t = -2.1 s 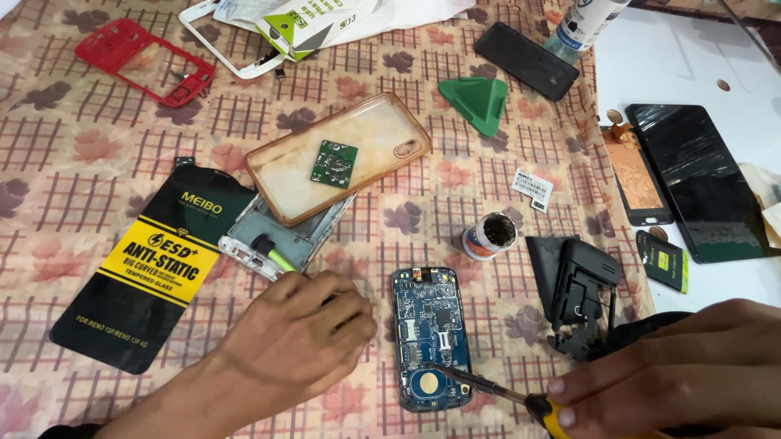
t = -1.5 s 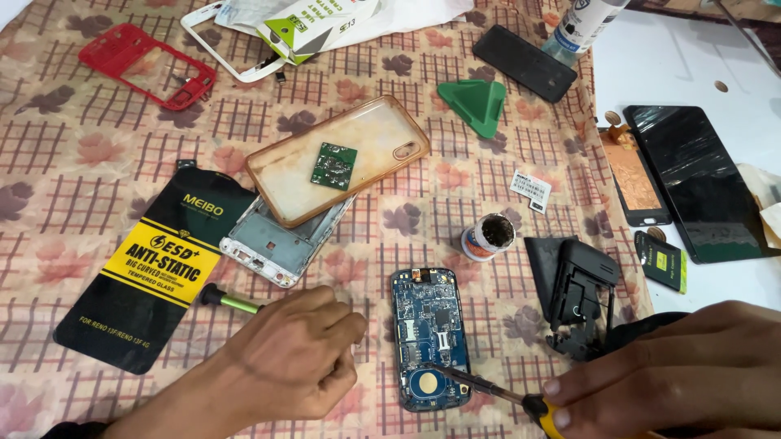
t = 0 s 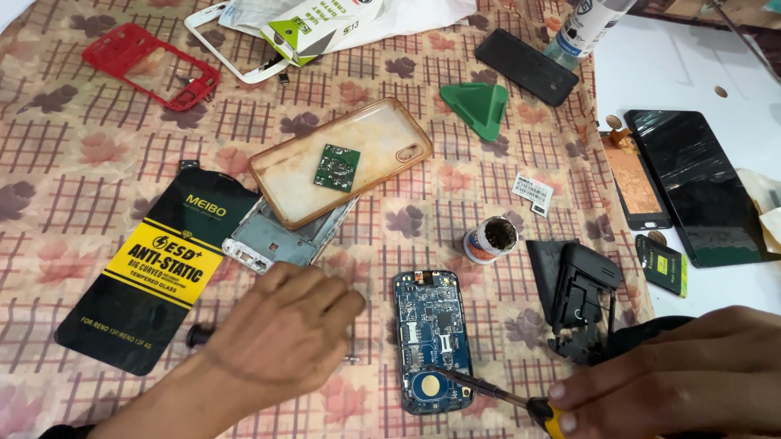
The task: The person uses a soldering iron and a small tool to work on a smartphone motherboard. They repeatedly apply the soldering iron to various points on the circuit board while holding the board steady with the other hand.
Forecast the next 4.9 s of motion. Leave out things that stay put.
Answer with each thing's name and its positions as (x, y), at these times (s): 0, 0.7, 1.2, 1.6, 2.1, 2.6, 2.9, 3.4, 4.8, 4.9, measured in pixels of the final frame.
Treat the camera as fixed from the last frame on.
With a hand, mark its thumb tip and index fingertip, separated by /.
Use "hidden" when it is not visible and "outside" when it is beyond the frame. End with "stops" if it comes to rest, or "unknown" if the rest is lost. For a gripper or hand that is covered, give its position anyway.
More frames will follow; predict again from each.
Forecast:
green and black precision screwdriver: (271, 345) (296, 434) (327, 320) (324, 307) (324, 309) (320, 311) (322, 314) (325, 316) (324, 318) (324, 310)
left hand: (337, 334)/(346, 304) (275, 413)/(292, 343) (315, 339)/(325, 304) (326, 316)/(351, 290) (326, 335)/(341, 307) (317, 322)/(331, 305) (309, 330)/(334, 307) (320, 330)/(332, 311) (320, 329)/(328, 316) (317, 326)/(329, 307)
right hand: (641, 438)/(580, 423) (639, 434)/(579, 419) (645, 434)/(578, 421) outside/(586, 431) outside outside/(589, 425) outside/(592, 426) outside/(599, 438) outside/(593, 434) outside/(591, 438)

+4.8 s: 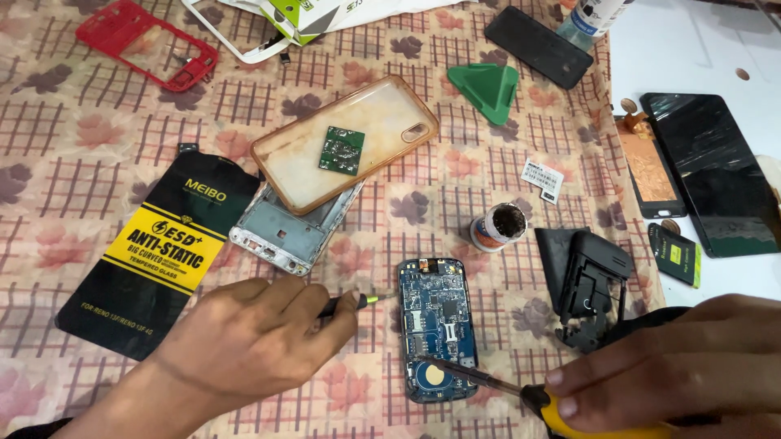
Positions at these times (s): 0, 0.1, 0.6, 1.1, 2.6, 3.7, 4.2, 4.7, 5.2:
yellow-handled soldering iron: (552, 406) (553, 406) (548, 410) (550, 409) (549, 409) (545, 410) (542, 410) (578, 414) (583, 409)
green and black precision screwdriver: (327, 309) (327, 301) (342, 259) (328, 280) hidden (356, 407) (363, 371) (369, 387) (361, 406)
left hand: (323, 320)/(331, 306) (320, 316)/(332, 298) (312, 286)/(325, 261) (337, 294)/(305, 271) outside (396, 397)/(382, 379) (396, 378)/(383, 350) (396, 382)/(386, 358) (388, 371)/(383, 364)
right hand: outside/(607, 433) outside/(603, 437) outside/(594, 432) outside/(610, 431) outside/(599, 434) outside/(574, 429) outside/(576, 427) (616, 438)/(597, 421) (615, 436)/(613, 429)

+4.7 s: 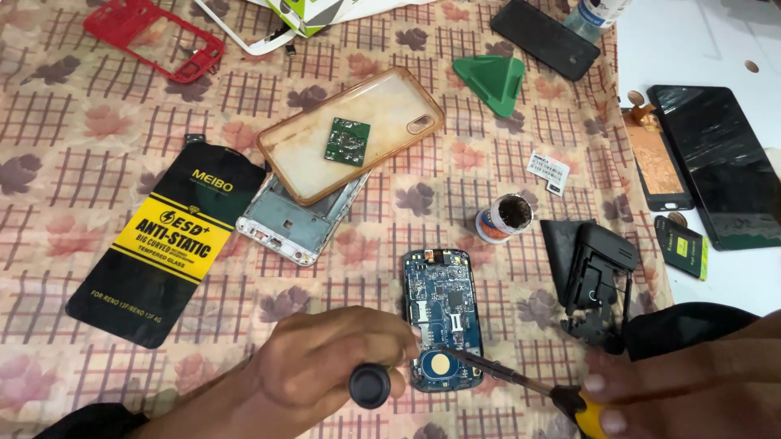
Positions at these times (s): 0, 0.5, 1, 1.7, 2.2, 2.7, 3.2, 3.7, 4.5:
yellow-handled soldering iron: (583, 409) (588, 403) (574, 403) (565, 402) (561, 409) (561, 407) (561, 407) (587, 419) (578, 404)
green and black precision screwdriver: (372, 382) (364, 400) (366, 406) (364, 408) (354, 422) (354, 421) (358, 412) (364, 419) (364, 419)
left hand: (399, 376)/(389, 353) (391, 365)/(386, 359) (392, 375)/(385, 365) (401, 376)/(384, 367) (386, 418)/(371, 395) (387, 411)/(367, 392) (378, 396)/(382, 376) (388, 407)/(373, 386) (398, 406)/(385, 380)
right hand: (621, 433)/(602, 416) (621, 430)/(619, 424) (639, 421)/(624, 405) (637, 429)/(603, 409) outside/(596, 415) outside/(595, 419) outside/(593, 415) (635, 436)/(612, 408) (636, 435)/(620, 412)

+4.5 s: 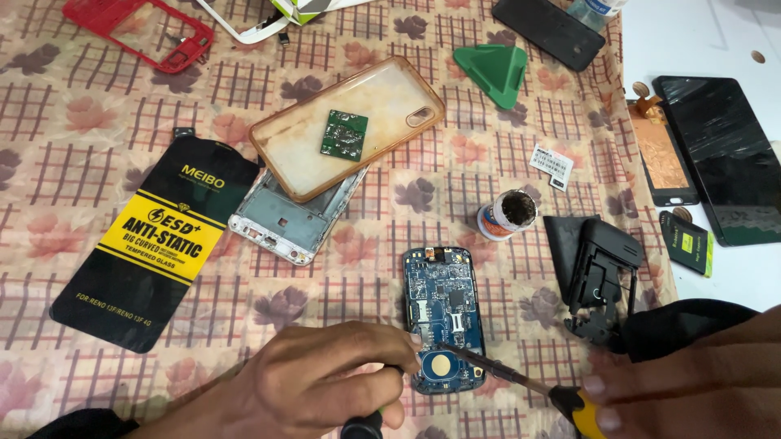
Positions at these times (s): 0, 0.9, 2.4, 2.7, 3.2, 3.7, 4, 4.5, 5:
yellow-handled soldering iron: (582, 409) (598, 414) (604, 414) (601, 415) (596, 416) (597, 419) (598, 419) stops
right hand: outside/(625, 418) outside/(636, 419) (652, 438)/(645, 419) outside/(645, 425) outside/(644, 428) outside/(645, 430) outside/(646, 432) outside/(646, 429) outside/(647, 426)

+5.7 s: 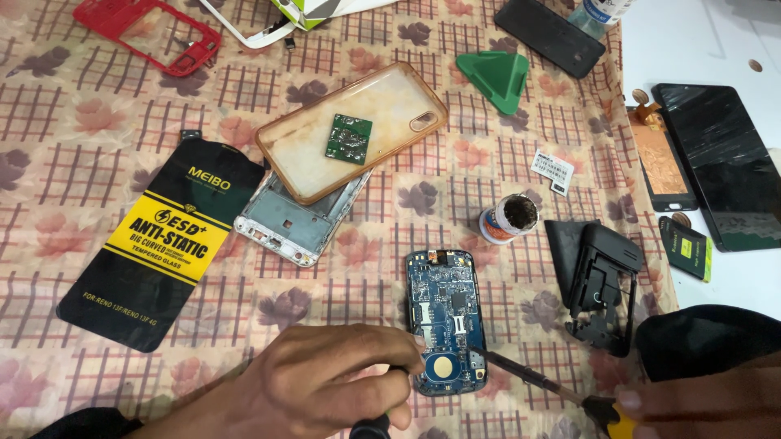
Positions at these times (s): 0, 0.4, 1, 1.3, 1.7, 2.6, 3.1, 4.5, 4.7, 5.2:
yellow-handled soldering iron: (615, 417) (628, 404) (728, 341) (705, 249) (699, 273) outside outside (748, 307) (726, 311) (697, 315)
green and black precision screwdriver: (371, 428) (369, 429) (370, 428) (366, 430) (380, 414) (377, 402) (369, 398) hidden hidden hidden
left hand: (406, 418)/(396, 384) (410, 412)/(393, 385) (408, 415)/(389, 391) (410, 416)/(385, 392) (405, 397)/(389, 384) (404, 402)/(393, 383) (396, 395)/(385, 378) (398, 409)/(390, 389) (404, 414)/(393, 393) (407, 415)/(393, 394)
right hand: outside/(650, 429) outside/(657, 424) (688, 404)/(672, 381) (706, 301)/(723, 265) (689, 298)/(723, 253) outside outside (729, 340)/(769, 304) (684, 335)/(730, 313) (655, 338)/(686, 323)

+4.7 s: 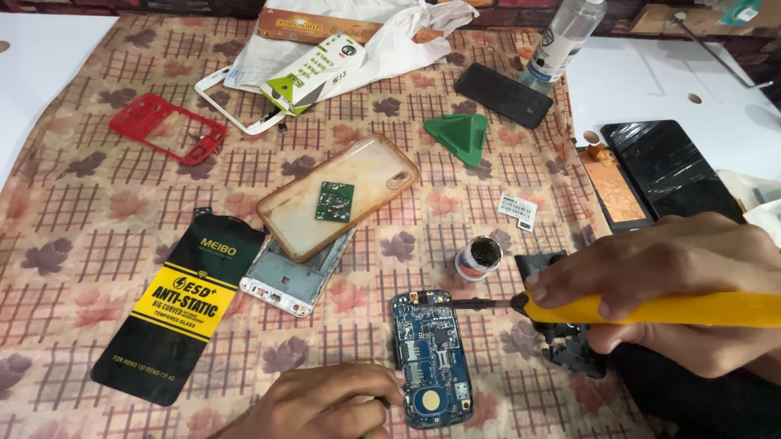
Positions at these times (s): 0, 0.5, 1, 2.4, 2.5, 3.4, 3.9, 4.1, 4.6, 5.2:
yellow-handled soldering iron: (610, 309) (593, 314) (591, 320) (581, 341) (579, 342) (572, 349) (572, 344) (569, 338) (567, 335) (564, 341)
right hand: (588, 333)/(609, 309) (568, 338)/(585, 322) (559, 347)/(576, 322) (554, 359)/(567, 331) (555, 359)/(571, 335) (550, 363)/(564, 345) (530, 370)/(556, 328) (538, 371)/(557, 323) (537, 360)/(554, 311) (538, 373)/(558, 321)

